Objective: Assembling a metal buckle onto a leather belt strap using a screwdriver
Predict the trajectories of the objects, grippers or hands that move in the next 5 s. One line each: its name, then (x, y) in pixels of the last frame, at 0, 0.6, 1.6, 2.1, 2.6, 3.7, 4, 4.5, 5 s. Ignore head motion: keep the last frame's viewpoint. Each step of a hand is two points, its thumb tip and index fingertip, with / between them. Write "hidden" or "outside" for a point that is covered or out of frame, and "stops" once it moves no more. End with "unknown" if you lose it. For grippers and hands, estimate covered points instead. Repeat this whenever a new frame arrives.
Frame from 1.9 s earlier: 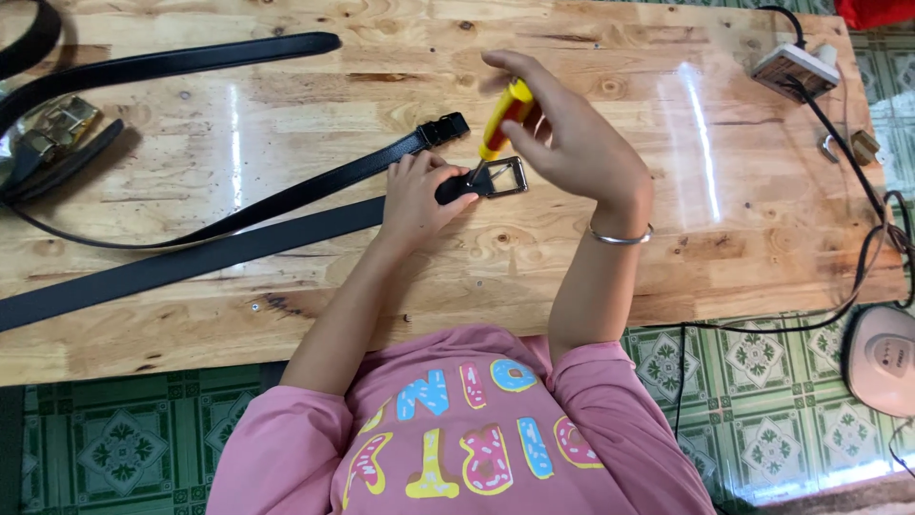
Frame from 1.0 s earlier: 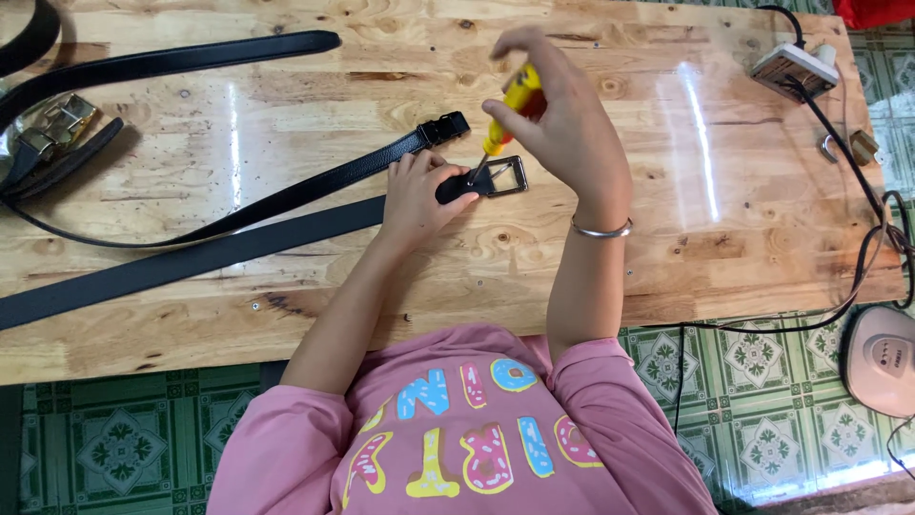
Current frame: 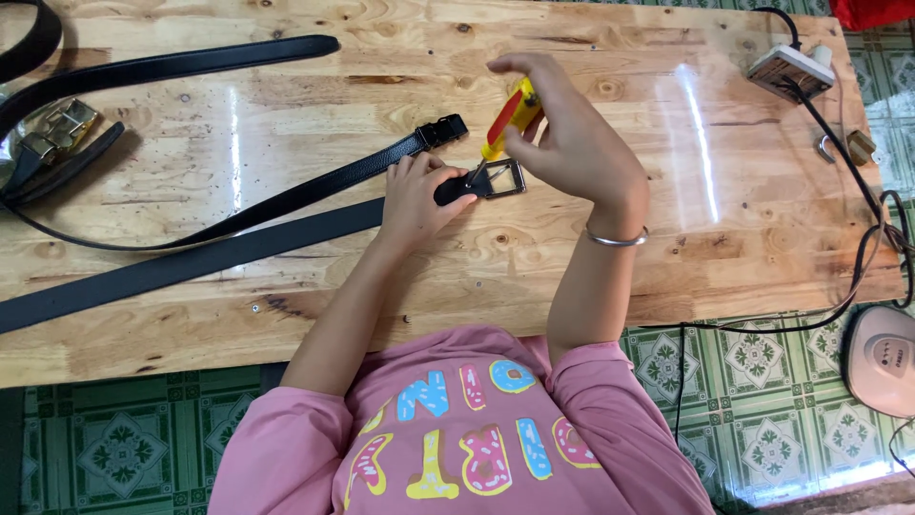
yellow and red screwdriver: (503, 127) (502, 126) (501, 126) (498, 127) (492, 132) (466, 147) (473, 154) (488, 136) (513, 137)
matte black belt with silver buckle: (243, 249) (242, 248) (244, 249) (243, 248) (244, 248) (174, 252) (176, 262) (225, 259) (255, 250)
right hand: (503, 125)/(493, 69) (500, 104)/(495, 62) (509, 114)/(497, 40) (498, 115)/(483, 70) (468, 111)/(475, 83) (477, 141)/(458, 74) (472, 149)/(465, 86) (491, 136)/(479, 83) (498, 133)/(511, 95)

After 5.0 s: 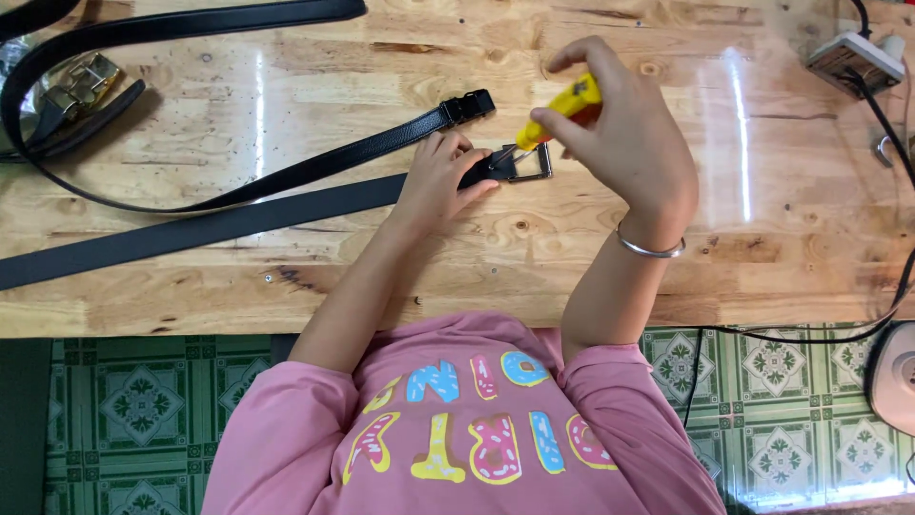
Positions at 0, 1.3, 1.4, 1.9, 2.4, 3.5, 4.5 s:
yellow and red screwdriver: (552, 119) (629, 76) (633, 79) (614, 96) (615, 108) (561, 133) (532, 127)
matte black belt with silver buckle: (269, 215) (259, 200) (257, 197) (261, 203) (259, 205) (263, 218) (265, 217)
left hand: (498, 183)/(488, 151) (489, 155)/(440, 151) (487, 152)/(438, 148) (488, 160)/(453, 167) (483, 191)/(483, 184) (503, 206)/(492, 164) (510, 195)/(495, 160)
right hand: (536, 113)/(555, 73) (618, 70)/(665, 45) (622, 71)/(669, 49) (595, 89)/(642, 59) (593, 103)/(633, 60) (537, 141)/(561, 105) (513, 127)/(530, 104)

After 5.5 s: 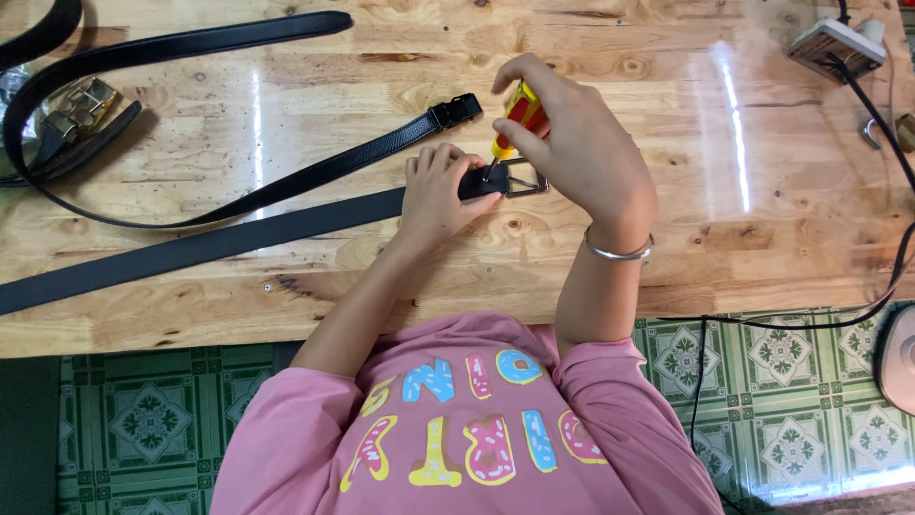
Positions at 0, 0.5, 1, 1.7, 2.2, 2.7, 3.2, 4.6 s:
glossy black leather strap: (207, 217) (207, 217) (207, 217) (207, 217) (207, 217) (207, 217) (207, 217) (187, 228)
left hand: (499, 197)/(481, 166) (499, 194)/(479, 168) (499, 194)/(478, 168) (498, 196)/(478, 168) (491, 196)/(473, 171) (492, 195)/(473, 170) (492, 195)/(473, 171) (439, 135)/(424, 95)
right hand: (503, 127)/(498, 93) (506, 124)/(491, 71) (522, 117)/(493, 74) (539, 116)/(521, 56) (532, 116)/(516, 72) (502, 106)/(496, 73) (524, 114)/(500, 58) (494, 127)/(526, 90)

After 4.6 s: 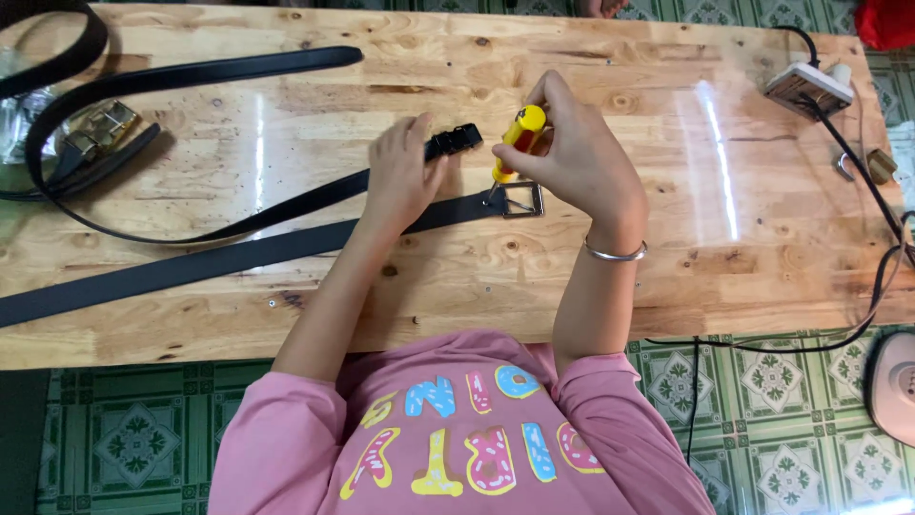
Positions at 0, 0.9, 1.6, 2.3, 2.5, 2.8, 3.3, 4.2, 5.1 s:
yellow and red screwdriver: (515, 146) (562, 141) (548, 149) (555, 137) (556, 134) (556, 130) (551, 139) (553, 142) (555, 147)
glossy black leather strap: (209, 237) (216, 212) (212, 219) (211, 219) (216, 221) (222, 221) (218, 223) (205, 229) (212, 229)
black metal clamp buckle: (457, 139) (480, 164) (478, 167) (482, 166) stops
left hand: (445, 158)/(432, 121) (468, 176)/(460, 154) (468, 174)/(460, 154) (466, 175)/(462, 155) stops
right hand: (500, 151)/(530, 118) (571, 121)/(555, 131) (545, 128)/(534, 139) (557, 120)/(563, 119) (562, 116)/(563, 117) (554, 115)/(558, 117) (580, 111)/(581, 117) (560, 117)/(562, 133) (560, 127)/(557, 139)

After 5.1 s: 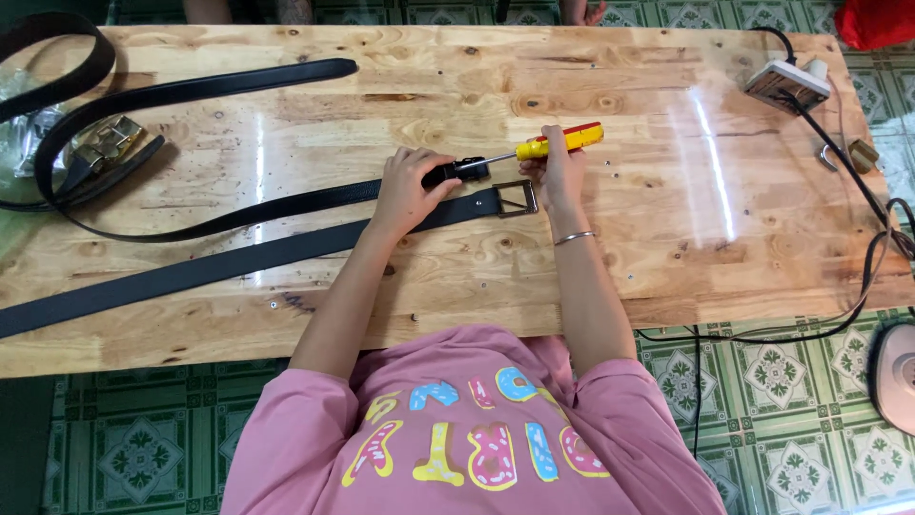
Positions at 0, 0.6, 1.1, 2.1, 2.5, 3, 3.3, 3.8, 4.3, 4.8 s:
yellow and red screwdriver: (539, 147) (536, 145) (534, 140) (544, 137) (536, 146) (563, 120) (559, 111) (534, 115) stops
left hand: (458, 177)/(453, 160) (459, 180)/(456, 160) (461, 179)/(457, 156) (461, 185)/(444, 159) (445, 190)/(449, 147) (452, 184)/(448, 147) (462, 189)/(442, 154) (444, 188)/(434, 169) (440, 189)/(433, 163) (442, 189)/(435, 161)
right hand: (542, 128)/(541, 140) (542, 126)/(542, 139) (540, 121)/(541, 134) (560, 114)/(547, 127) (546, 120)/(544, 131) (580, 110)/(579, 115) (570, 114)/(576, 109) (535, 135)/(549, 115) (458, 189)/(449, 153) (462, 181)/(459, 141)

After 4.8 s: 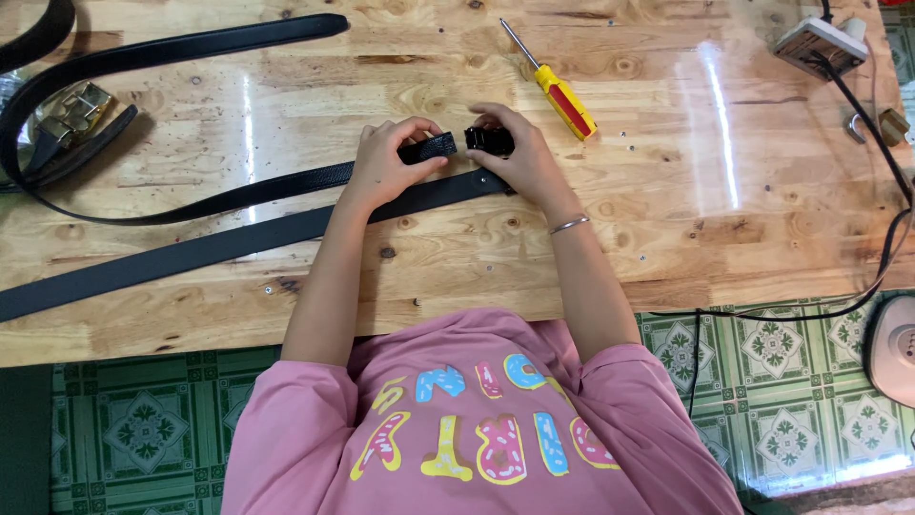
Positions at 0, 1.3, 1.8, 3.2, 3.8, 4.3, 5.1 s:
glossy black leather strap: (196, 209) (201, 208) (202, 188) (205, 194) (203, 195) (214, 194) (214, 191)
black metal clamp buckle: (488, 140) (478, 144) (468, 147) (487, 155) (481, 148) (483, 154) (477, 158)
left hand: (447, 165)/(439, 134) (447, 159)/(439, 133) (449, 172)/(454, 148) (463, 171)/(461, 143) (454, 162)/(457, 138) (452, 161)/(449, 130) (445, 152)/(447, 143)
right hand: (469, 156)/(467, 111) (456, 158)/(467, 105) (466, 162)/(473, 105) (469, 175)/(472, 115) (462, 171)/(463, 114) (468, 180)/(462, 125) (469, 171)/(464, 145)

